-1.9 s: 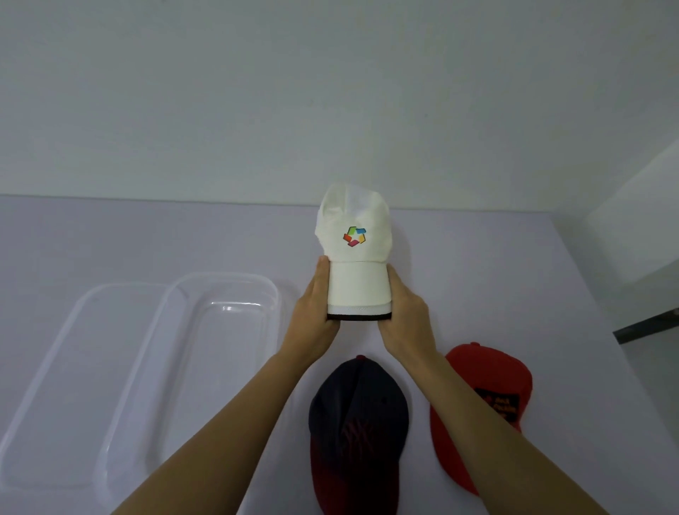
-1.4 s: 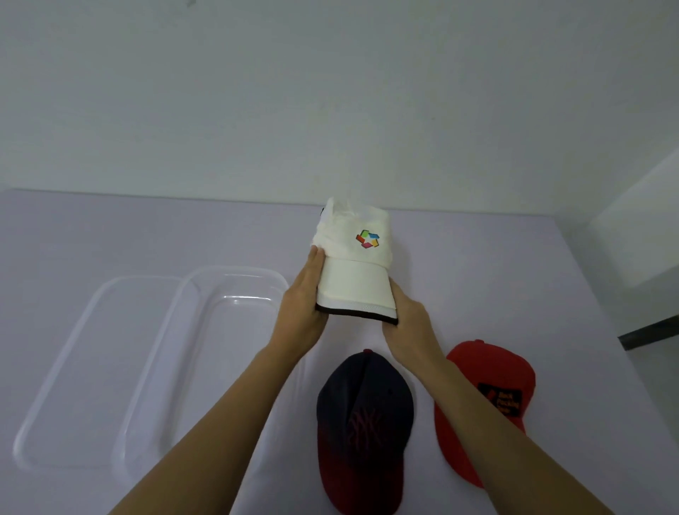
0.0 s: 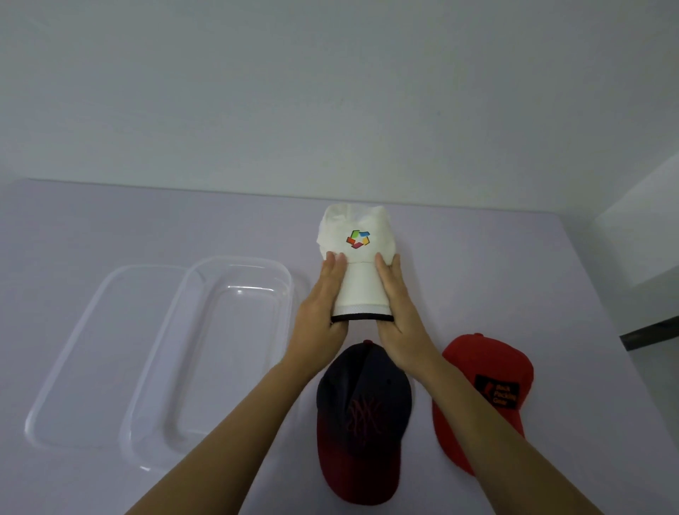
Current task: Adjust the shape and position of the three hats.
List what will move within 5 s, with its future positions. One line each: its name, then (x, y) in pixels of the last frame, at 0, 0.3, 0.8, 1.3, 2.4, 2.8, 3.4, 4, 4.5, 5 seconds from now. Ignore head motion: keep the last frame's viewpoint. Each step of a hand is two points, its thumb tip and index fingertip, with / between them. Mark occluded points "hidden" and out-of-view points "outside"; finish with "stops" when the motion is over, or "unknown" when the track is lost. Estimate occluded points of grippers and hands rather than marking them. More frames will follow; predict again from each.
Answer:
white cap with colorful star logo: (359, 259) (351, 258) (354, 278) (349, 285) (361, 262) (362, 298) (362, 293) stops
left hand: (338, 302)/(335, 251) (346, 285)/(343, 254) (336, 245)/(329, 211) (373, 232)/(354, 257) (341, 271)/(347, 265) (344, 305)/(340, 299) (342, 297)/(338, 308) (334, 301)/(335, 307) (339, 261)/(349, 247) (348, 263)/(336, 260)
right hand: (370, 303)/(379, 254) (352, 301)/(369, 252) (381, 325)/(360, 282) (401, 272)/(417, 250) (390, 276)/(392, 268) (384, 307)/(396, 300) (384, 299)/(383, 294) (382, 305)/(386, 290) (382, 267)/(383, 249) (380, 262)/(388, 265)

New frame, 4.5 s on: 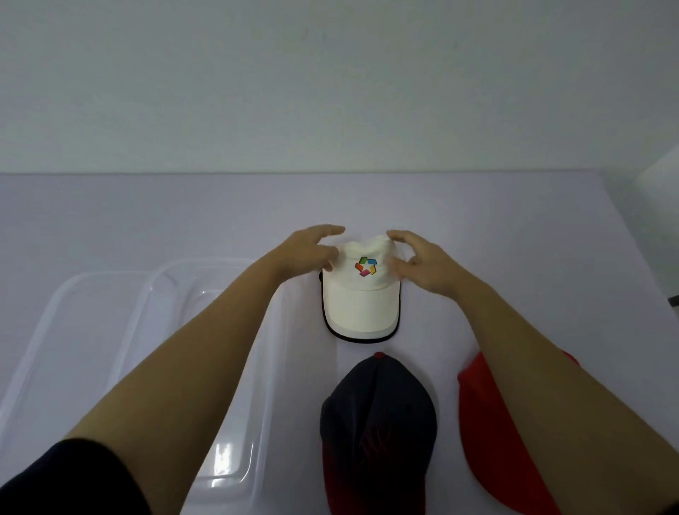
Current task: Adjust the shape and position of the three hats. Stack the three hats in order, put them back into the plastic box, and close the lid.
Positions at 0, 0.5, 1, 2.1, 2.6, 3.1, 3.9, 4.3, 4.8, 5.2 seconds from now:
red cap with black patch: (501, 433) (501, 433) (501, 433) (501, 433) (501, 433) (501, 433) (548, 433) (540, 429) (515, 416) (515, 416)
left hand: (333, 254)/(344, 235) (345, 255)/(329, 253) (347, 253)/(342, 251) (322, 239)/(329, 246) (323, 231)/(327, 226) (450, 275)/(448, 269) (486, 342)/(498, 372) (477, 346)/(498, 371) (454, 347)/(436, 320) (339, 393)/(346, 394)
right hand: (388, 258)/(387, 233) (384, 251)/(394, 254) (384, 253)/(389, 254) (397, 242)/(390, 247) (398, 236)/(393, 231) (584, 284)/(571, 276) (585, 359)/(563, 381) (582, 353)/(578, 380) (545, 401)/(537, 370) (412, 425)/(414, 399)

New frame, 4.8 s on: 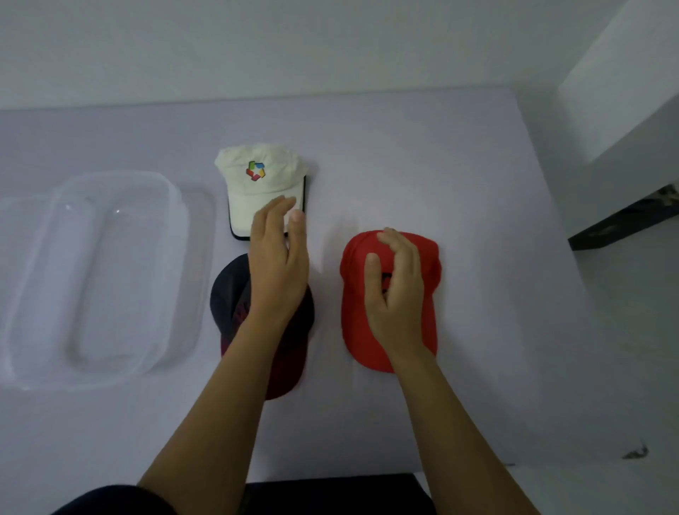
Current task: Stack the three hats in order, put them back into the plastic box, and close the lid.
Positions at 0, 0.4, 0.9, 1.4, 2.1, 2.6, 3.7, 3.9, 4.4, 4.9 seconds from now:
navy cap with maroon brim: (244, 313) (255, 327) (249, 322) (42, 304) outside (37, 308) (90, 305) stops
left hand: (282, 215)/(279, 199) (211, 273)/(230, 281) (224, 258)/(245, 263) (24, 198)/(38, 245) outside (48, 217)/(69, 242) (59, 181)/(78, 177) (138, 158)/(155, 181) (386, 261)/(363, 224) (386, 270)/(389, 251)
right hand: (366, 260)/(370, 239) (276, 298)/(296, 287) (271, 270)/(269, 266) (98, 245)/(103, 251) (67, 219)/(46, 256) (129, 262)/(141, 263) (142, 256)/(173, 230) (217, 232)/(245, 199) (336, 306)/(423, 264) (344, 314)/(425, 273)

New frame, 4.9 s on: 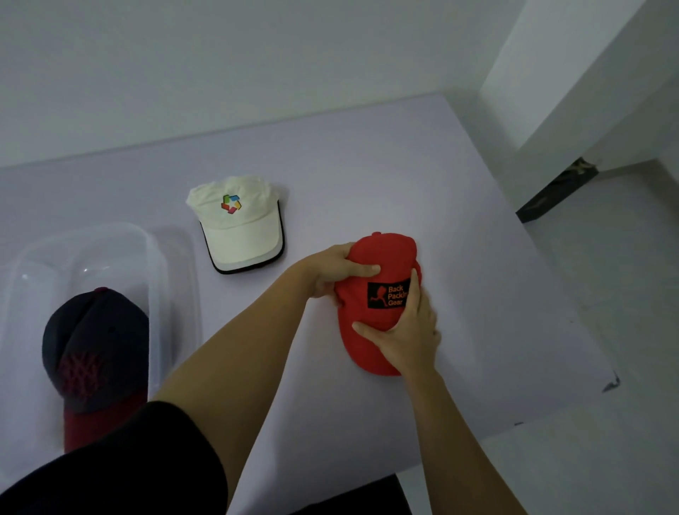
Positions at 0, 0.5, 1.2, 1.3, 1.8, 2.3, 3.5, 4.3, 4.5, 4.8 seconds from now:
white cap with colorful star logo: (238, 223) (238, 223) (238, 223) (238, 223) (238, 223) (238, 223) (238, 223) (237, 232) (222, 222) (104, 164)
navy cap with maroon brim: (93, 366) (93, 366) (76, 381) (68, 383) (59, 388) (44, 394) (108, 389) stops
red cap with black patch: (379, 303) (236, 250) outside outside outside (88, 289) (123, 299) stops
left hand: (383, 273)/(378, 255) (174, 217)/(196, 192) outside outside outside (43, 316)/(72, 299) (94, 221)/(104, 196) (236, 215)/(233, 217) (217, 202)/(214, 207) (85, 143)/(94, 151)
right hand: (351, 322)/(417, 268) (164, 288)/(247, 210) (27, 395)/(113, 294) (22, 399)/(91, 294) (18, 421)/(63, 314) outside/(40, 318) (110, 310)/(184, 246) (214, 260)/(268, 213) (200, 256)/(259, 203) (18, 351)/(94, 257)

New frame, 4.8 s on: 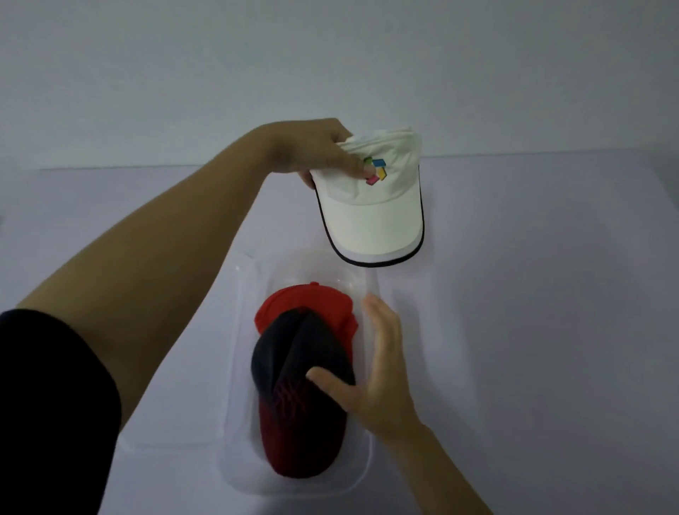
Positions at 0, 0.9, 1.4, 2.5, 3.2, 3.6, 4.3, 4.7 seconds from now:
white cap with colorful star logo: (371, 196) (238, 203) (272, 254) (296, 282) (288, 277) stops
navy cap with maroon brim: (300, 391) (281, 392) (263, 409) (272, 400) (283, 400) (283, 400) (290, 394) (293, 392)
red cap with black patch: (311, 301) (265, 313) (260, 342) (276, 316) (287, 313) (286, 307) stops
left hand: (374, 178)/(365, 183) (227, 189)/(228, 195) (260, 250)/(246, 256) (278, 270)/(286, 250) (257, 314)/(251, 311) (223, 356)/(243, 338) (230, 361)/(231, 371) (149, 357)/(117, 347)
right hand: (307, 369)/(363, 288) (254, 401)/(289, 300) (256, 446)/(272, 345) (296, 329)/(318, 280) (310, 317)/(327, 313) (335, 344)/(338, 341) (340, 350)/(348, 350) (346, 380)/(367, 352)

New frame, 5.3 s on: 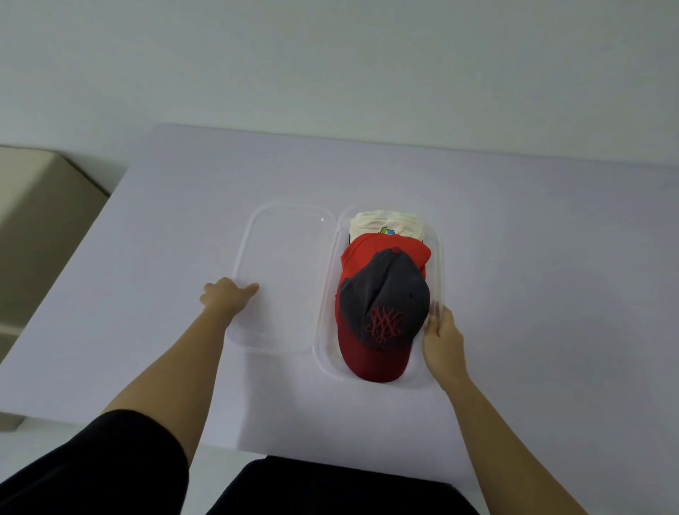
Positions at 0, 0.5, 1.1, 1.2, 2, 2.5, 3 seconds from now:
white cap with colorful star logo: (386, 224) (386, 224) (386, 224) (386, 224) (386, 224) (395, 204) (418, 145)
navy cap with maroon brim: (382, 314) (382, 314) (382, 314) (382, 314) (382, 314) (386, 294) (414, 219)
red cap with black patch: (382, 245) (382, 245) (382, 245) (382, 245) (382, 245) (393, 225) (418, 161)
clear plastic box: (382, 295) (382, 295) (382, 295) (382, 295) (382, 295) (387, 278) (415, 207)
clear plastic lid: (282, 278) (253, 203) (380, 298) (380, 299) (381, 293) (387, 274) (414, 206)
left hand: (255, 283)/(224, 286) (210, 207)/(179, 167) (341, 259)/(324, 254) (344, 263)/(326, 241) (343, 262)/(338, 238) (352, 238)/(347, 215) (385, 168)/(378, 153)
right hand: (433, 316)/(436, 303) (433, 306)/(447, 294) (430, 291)/(448, 261) (429, 293)/(450, 264) (429, 287)/(444, 268) (434, 267)/(452, 249) (457, 186)/(470, 173)

